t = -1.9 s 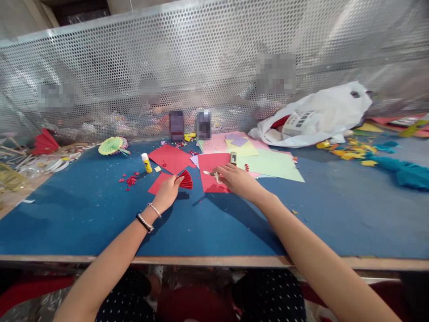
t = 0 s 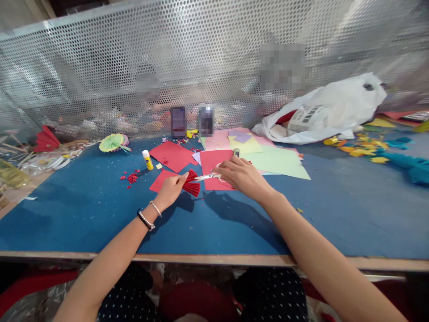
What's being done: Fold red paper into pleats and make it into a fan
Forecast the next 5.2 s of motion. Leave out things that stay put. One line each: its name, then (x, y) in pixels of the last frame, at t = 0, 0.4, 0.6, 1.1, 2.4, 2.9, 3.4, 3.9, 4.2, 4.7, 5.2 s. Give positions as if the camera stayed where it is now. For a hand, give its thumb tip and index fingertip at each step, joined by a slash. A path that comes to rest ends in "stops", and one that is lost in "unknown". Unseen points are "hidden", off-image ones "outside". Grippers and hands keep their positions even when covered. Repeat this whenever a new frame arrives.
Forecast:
red pleated paper fan: (192, 184) (191, 185) (192, 185) (193, 186) (194, 188) (190, 183) (189, 179) (188, 184) (189, 190) (192, 205) (205, 209)
white-handled scissors: (208, 177) (210, 177) (209, 177) (208, 178) (208, 182) (209, 172) (217, 177) stops
yellow glue stick: (148, 162) (148, 162) (148, 162) (148, 162) (148, 162) (148, 162) (148, 162) (148, 162) (148, 162) (148, 162) (169, 158)
white glue stick cap: (145, 154) (145, 154) (145, 154) (145, 154) (145, 154) (145, 154) (145, 154) (145, 154) (145, 154) (145, 154) (166, 152)
left hand: (188, 173)/(181, 188) (189, 174)/(179, 188) (190, 174)/(180, 189) (190, 174)/(181, 190) (191, 176)/(190, 191) (186, 171)/(186, 187) (190, 173)/(190, 178) (192, 178)/(195, 175) (188, 175)/(190, 173) (197, 191)/(200, 196) (208, 197)/(206, 196)
right hand: (220, 175)/(214, 172) (221, 175)/(214, 173) (221, 175)/(213, 173) (219, 178)/(212, 173) (216, 180)/(209, 177) (220, 175)/(212, 167) (212, 184)/(210, 169) (189, 202)/(189, 188) (197, 193)/(202, 171) (150, 167)/(153, 162) (160, 155)/(167, 154)

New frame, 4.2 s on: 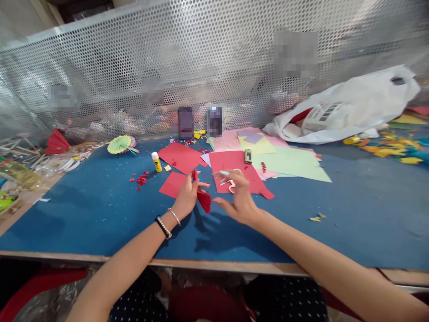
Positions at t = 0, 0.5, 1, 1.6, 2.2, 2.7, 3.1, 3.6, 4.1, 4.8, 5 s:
red pleated paper fan: (200, 193) (204, 208) (218, 213) (219, 220) (218, 216) (220, 220) (219, 220) (217, 216) (224, 224) (219, 217) (219, 217)
yellow glue stick: (157, 164) (157, 164) (181, 160) (253, 198) (241, 209) (217, 201) (218, 201) (228, 199) (221, 198) (211, 196) (207, 191)
white glue stick cap: (155, 156) (155, 156) (178, 154) (232, 184) (225, 218) (214, 211) (213, 211) (220, 212) (217, 209) (212, 205) (208, 199)
left hand: (200, 178)/(202, 175) (209, 193)/(212, 199) (222, 200)/(218, 199) (230, 253)/(227, 224) (227, 276)/(225, 227) (227, 276)/(225, 229) (225, 273)/(226, 229) (227, 273)/(226, 229) (226, 271)/(227, 229) stops
right hand: (212, 197)/(218, 174) (160, 169)/(162, 164) (172, 157)/(179, 156) (247, 191)/(238, 181) (253, 188)/(249, 198) (215, 184)/(217, 200) (216, 183)/(220, 198) (228, 180)/(233, 194) unknown

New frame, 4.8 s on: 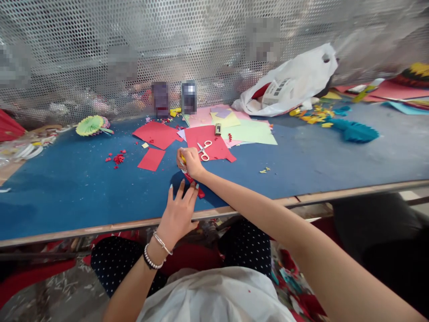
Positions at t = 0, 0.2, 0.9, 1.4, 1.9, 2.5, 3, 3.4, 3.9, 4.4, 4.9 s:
yellow glue stick: (183, 162) (179, 158) (194, 130) (186, 137) (181, 154) (211, 141) (202, 145) (200, 149) (200, 141) (188, 137) (183, 141)
white glue stick cap: (184, 170) (181, 166) (177, 159) (177, 159) (176, 159) (208, 122) (202, 124) (194, 129) (175, 127) stops
left hand: (199, 220)/(198, 188) (199, 220)/(199, 187) (199, 221)/(198, 189) (200, 223)/(198, 189) (201, 222)/(199, 190) (201, 220)/(200, 190) (194, 138)/(188, 128) (194, 134)/(191, 128) (177, 129)/(178, 128) (175, 129)/(172, 127) (173, 127)/(178, 125)
right hand: (179, 147)/(183, 164) (175, 144)/(180, 161) (197, 116)/(194, 129) (179, 127)/(185, 129) (176, 158)/(177, 154) (208, 122)/(207, 123) (203, 122)/(203, 131) (194, 126)/(196, 136) (207, 126)/(204, 138) (191, 131)/(189, 135) (185, 139)/(184, 139)

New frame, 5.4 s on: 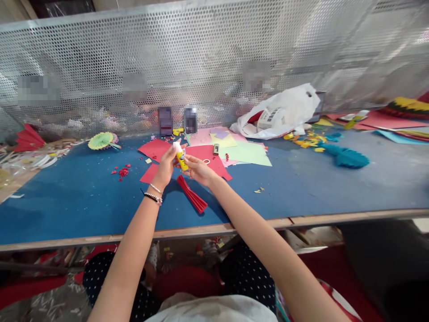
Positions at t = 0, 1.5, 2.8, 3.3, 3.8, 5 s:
red pleated paper fan: (192, 194) (192, 194) (192, 194) (192, 194) (192, 194) (177, 200)
yellow glue stick: (181, 158) (179, 163) (175, 160) (175, 159) (175, 165) (175, 165)
white glue stick cap: (177, 146) (172, 154) stops
left hand: (178, 148)/(183, 142) (165, 144)/(179, 151) (181, 161)/(178, 161) (183, 159)/(176, 152) (180, 157)/(169, 147) (176, 194)/(171, 181)

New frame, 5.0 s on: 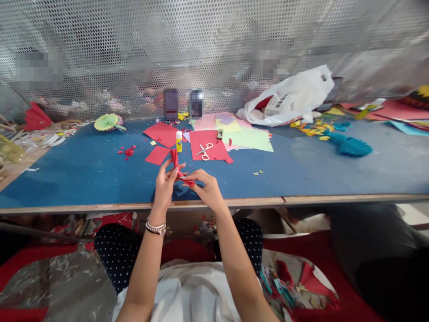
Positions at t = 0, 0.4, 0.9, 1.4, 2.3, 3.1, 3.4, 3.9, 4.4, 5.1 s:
red pleated paper fan: (180, 173) (182, 171) (191, 168) (192, 172) (192, 175) (194, 175) (195, 176) (197, 178) stops
left hand: (178, 169)/(174, 159) (178, 168)/(167, 155) (188, 175)/(189, 164) (192, 178)/(193, 167) (184, 174)/(190, 175) (193, 178)/(197, 185) (193, 178)/(195, 187) (196, 181)/(192, 194) (196, 181)/(199, 186) (193, 182)/(201, 175)
right hand: (187, 183)/(183, 180) (188, 180)/(184, 177) (193, 173)/(193, 177) (198, 173)/(201, 161) (197, 175)/(198, 172) (197, 174)/(196, 164) (196, 177)/(192, 170) (197, 179)/(197, 177) (198, 171)/(183, 174) (207, 165)/(200, 170)

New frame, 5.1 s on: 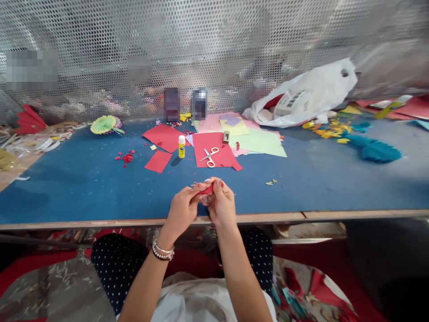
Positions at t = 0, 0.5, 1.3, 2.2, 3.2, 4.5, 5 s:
red pleated paper fan: (206, 190) (202, 187) (194, 182) (190, 174) (188, 170) (192, 176) (206, 175)
left hand: (199, 195)/(207, 186) (196, 191)/(202, 193) (192, 186)/(191, 181) (180, 182)/(171, 177) (175, 182)/(168, 180) (187, 187)/(175, 175) (179, 184)/(175, 178)
right hand: (216, 177)/(207, 182) (213, 180)/(201, 176) (201, 180)/(198, 174) (210, 178)/(210, 174) (205, 180)/(208, 179) (204, 181)/(209, 173) (224, 179)/(232, 169)

